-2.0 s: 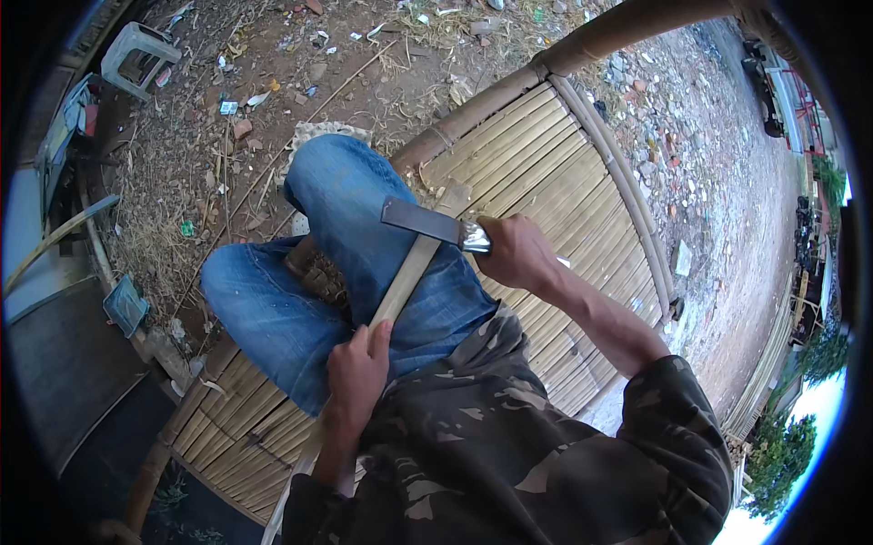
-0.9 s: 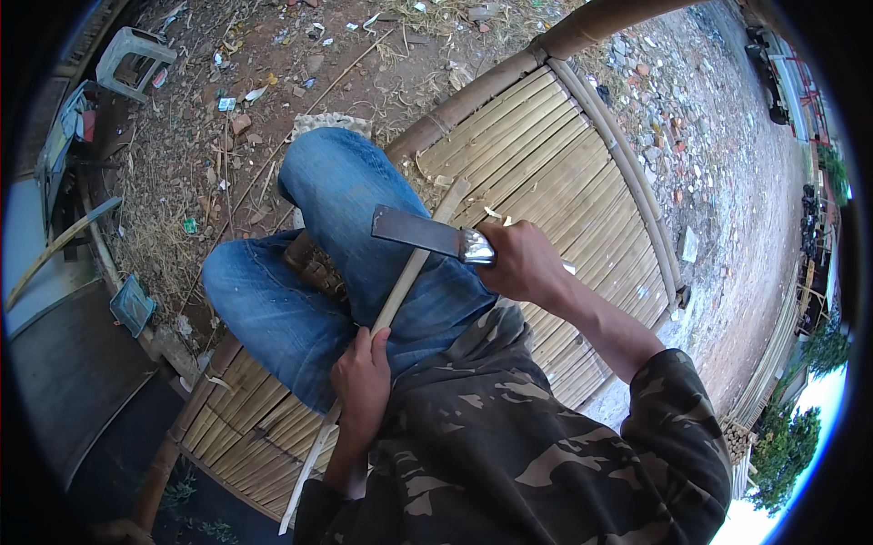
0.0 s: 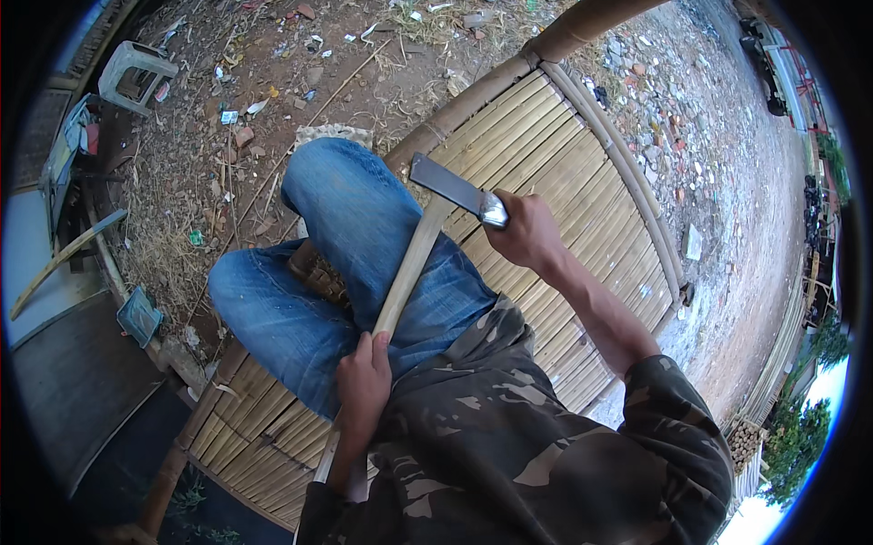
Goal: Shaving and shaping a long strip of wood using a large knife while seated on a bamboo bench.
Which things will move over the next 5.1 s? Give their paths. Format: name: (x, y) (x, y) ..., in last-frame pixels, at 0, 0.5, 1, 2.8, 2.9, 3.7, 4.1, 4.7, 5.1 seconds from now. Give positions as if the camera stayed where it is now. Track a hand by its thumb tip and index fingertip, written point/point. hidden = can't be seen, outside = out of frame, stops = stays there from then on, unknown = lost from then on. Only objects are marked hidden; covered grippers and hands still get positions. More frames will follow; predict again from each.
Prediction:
large knife with metal handle: (484, 204) (511, 176) (458, 247) (474, 220) (472, 214) (494, 207) (460, 234) (482, 206) (459, 229)
long bamboo strip: (381, 337) (381, 339) (382, 335) (424, 246) (423, 242) (423, 245) stops
left hand: (384, 326)/(378, 339) (381, 328)/(378, 342) (384, 331)/(381, 346) (432, 242)/(414, 259) (430, 241)/(413, 259) (429, 249)/(414, 269) (425, 245)/(414, 261) (420, 249)/(411, 270) (421, 255)/(411, 269)
right hand: (493, 224)/(488, 212) (519, 195)/(517, 191) (482, 248)/(481, 241) (488, 232)/(488, 222) (486, 228)/(487, 218) (499, 223)/(498, 216) (477, 255)/(477, 242) (494, 223)/(493, 222) (486, 225)/(486, 222)

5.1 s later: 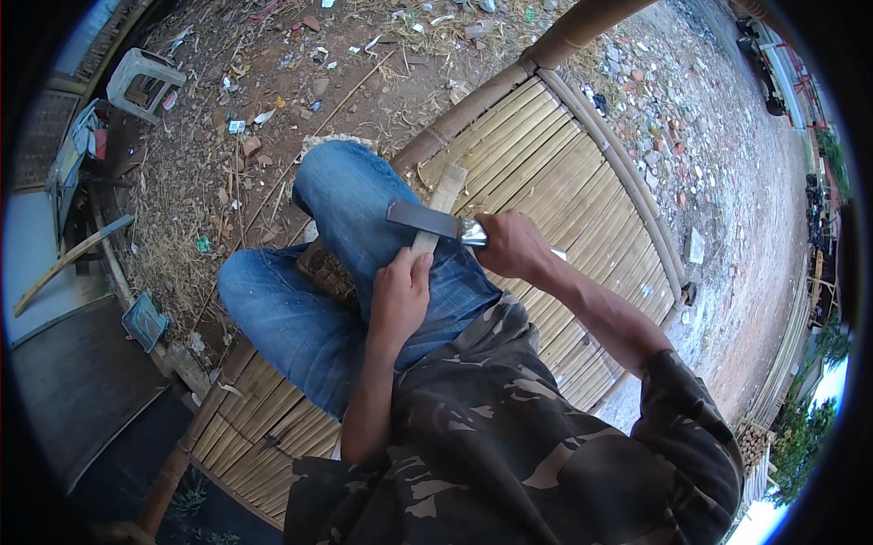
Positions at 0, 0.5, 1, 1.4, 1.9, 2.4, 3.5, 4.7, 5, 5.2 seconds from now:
large knife with metal handle: (462, 230) (501, 208) (485, 213) (478, 224) (479, 218) (534, 180) (476, 191) (469, 176) (464, 196) (456, 210)
long bamboo strip: (423, 248) (417, 251) (387, 325) (392, 319) (393, 316) (397, 314) (382, 291) (376, 271) (381, 264) (382, 263)
left hand: (426, 253)/(416, 268) (413, 249)/(425, 274) (386, 325)/(380, 327) (389, 319)/(386, 324) (393, 319)/(387, 326) (384, 351)/(369, 344) (385, 295)/(380, 299) (379, 287)/(368, 279) (383, 278)/(370, 275) (384, 279)/(370, 277)
right hand: (488, 225)/(489, 223) (479, 228)/(496, 222) (464, 216)/(482, 235) (462, 214)/(486, 243) (464, 212)/(492, 237) (528, 166)/(526, 185) (468, 179)/(478, 200) (461, 169)/(468, 178) (451, 190)/(470, 197) (445, 200)/(467, 206)

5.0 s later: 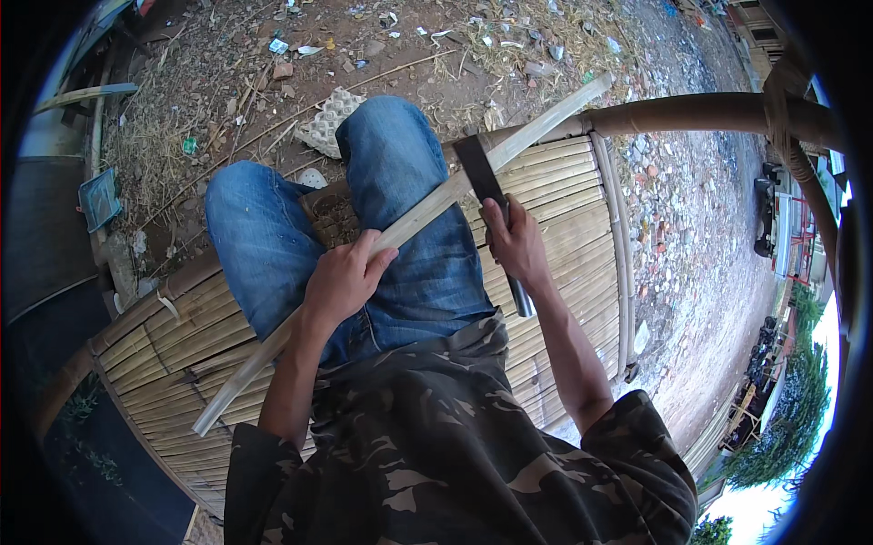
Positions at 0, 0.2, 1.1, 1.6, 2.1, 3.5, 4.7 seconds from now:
large knife with metal handle: (495, 207) (483, 216) (482, 222) (479, 224) (503, 202) (500, 209) (458, 154)
long bamboo strip: (397, 234) (397, 234) (399, 234) (405, 232) (402, 236) (376, 214) (315, 208)
left hand: (394, 249)/(379, 241) (394, 250)/(378, 243) (398, 249)/(378, 249) (399, 253)/(379, 259) (372, 281)/(353, 267) (259, 310)/(237, 284) (262, 283)/(241, 287)
right hand: (490, 196)/(497, 210) (481, 203)/(492, 217) (490, 234)/(499, 228) (492, 225)/(501, 225) (488, 202)/(496, 210) (508, 210)/(490, 208) (436, 180)/(424, 193)

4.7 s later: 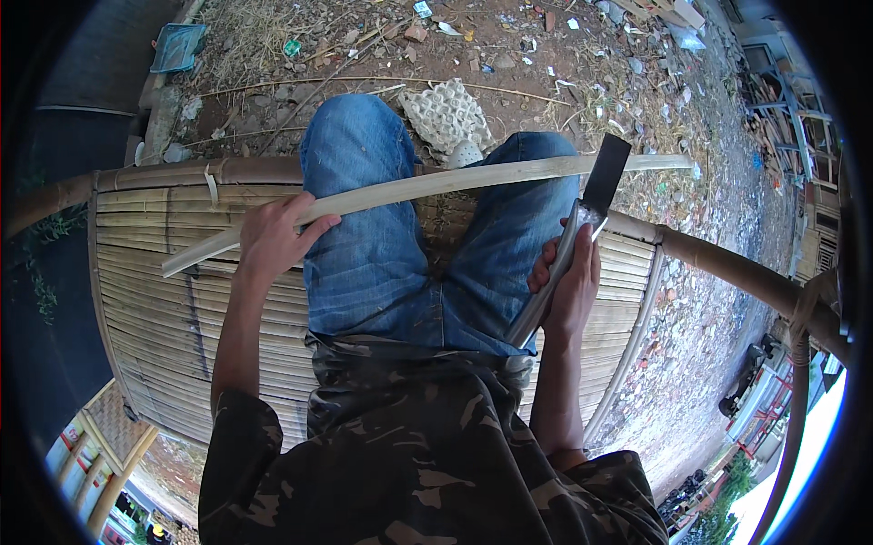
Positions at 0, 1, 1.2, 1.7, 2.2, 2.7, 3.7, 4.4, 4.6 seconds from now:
large knife with metal handle: (587, 218) (517, 230) (595, 223) (526, 228) (473, 238) (476, 229) (473, 231) (505, 225) (559, 227)
long bamboo strip: (430, 184) (447, 183) (447, 183) (450, 185) (441, 191) (442, 191) (437, 189) stops
left hand: (339, 222)/(310, 213) (347, 222)/(318, 213) (348, 222)/(317, 215) (350, 220)/(320, 212) (353, 219)/(321, 211) (358, 222)/(326, 214) (364, 223)/(329, 218) stops
right hand: (561, 228)/(538, 231) (511, 234)/(489, 242) (565, 230)/(538, 236) (535, 233)/(514, 243) (495, 233)/(477, 251) (485, 228)/(471, 245) (494, 235)/(479, 251) stops

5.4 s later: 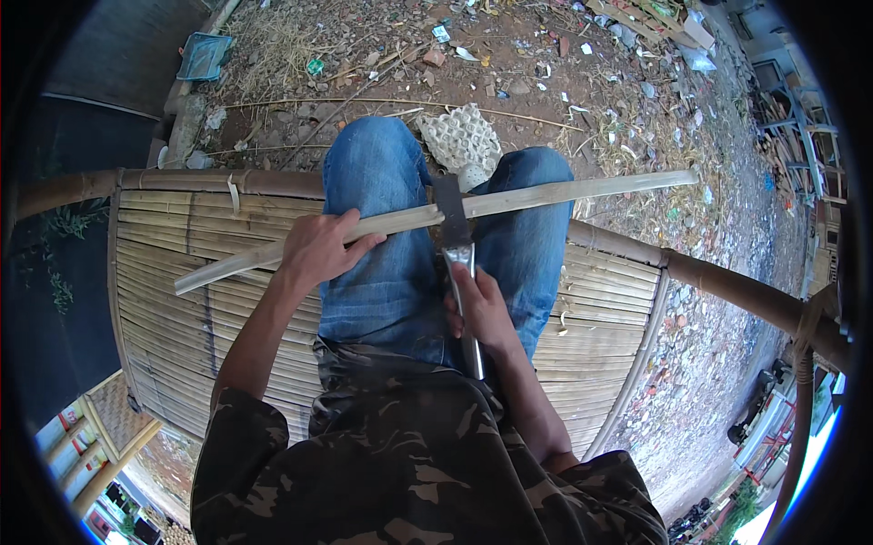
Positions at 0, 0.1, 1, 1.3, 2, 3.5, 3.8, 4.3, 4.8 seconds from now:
large knife with metal handle: (458, 255) (522, 238) (563, 250) (538, 245) (490, 249) (579, 247) (568, 250) (589, 245) (516, 250)
long bamboo strip: (432, 214) (435, 212) (453, 207) (465, 203) (465, 208) (461, 207) (460, 211) (460, 208) (463, 216)
left hand: (377, 242)/(344, 236) (378, 239)/(344, 233) (332, 240)/(310, 222) (350, 231)/(326, 220) (355, 232)/(325, 224) (355, 237)/(327, 226) (361, 242)/(331, 233) (366, 246)/(333, 238) (371, 243)/(338, 236)
right hand: (471, 261)/(458, 277) (522, 246)/(496, 260) (563, 256)/(540, 263) (528, 249)/(511, 256) (487, 251)/(477, 267) (547, 251)/(524, 258) (528, 248)/(507, 259) (557, 252)/(531, 257) (530, 252)/(512, 265)

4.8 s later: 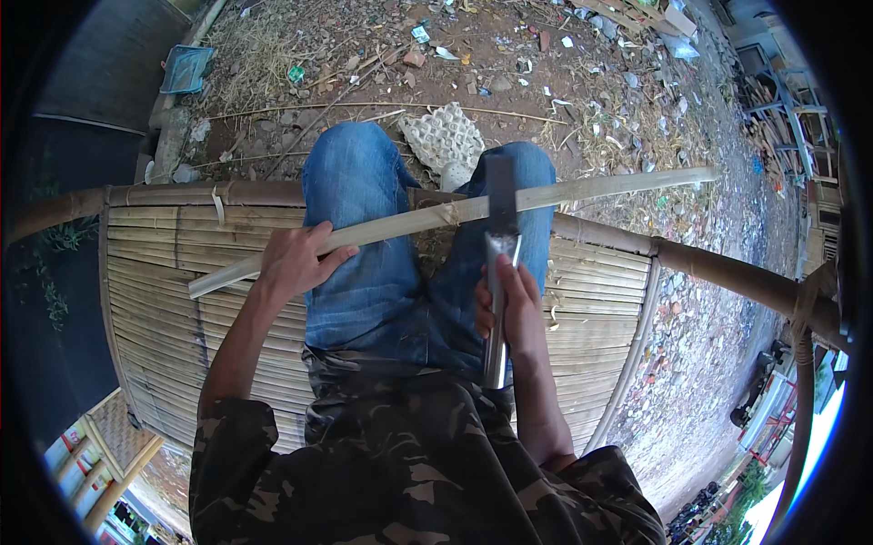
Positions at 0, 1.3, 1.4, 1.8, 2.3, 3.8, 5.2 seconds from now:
large knife with metal handle: (502, 247) (537, 234) (453, 261) (629, 235) (560, 248) (488, 247) (584, 244)
long bamboo strip: (447, 214) (437, 212) (430, 215) (438, 210) (450, 208) (453, 206) (444, 203)
left hand: (355, 246)/(322, 241) (362, 251)/(329, 246) (359, 245)/(328, 239) (320, 260)/(297, 251) (337, 252)/(306, 249) (348, 253)/(315, 255) (353, 253)/(318, 255)
right hand: (516, 247)/(499, 261) (498, 249)/(482, 260) (469, 253)/(457, 268) (628, 244)/(599, 243) (557, 261)/(529, 266) (500, 250)/(485, 266) (542, 246)/(522, 256)

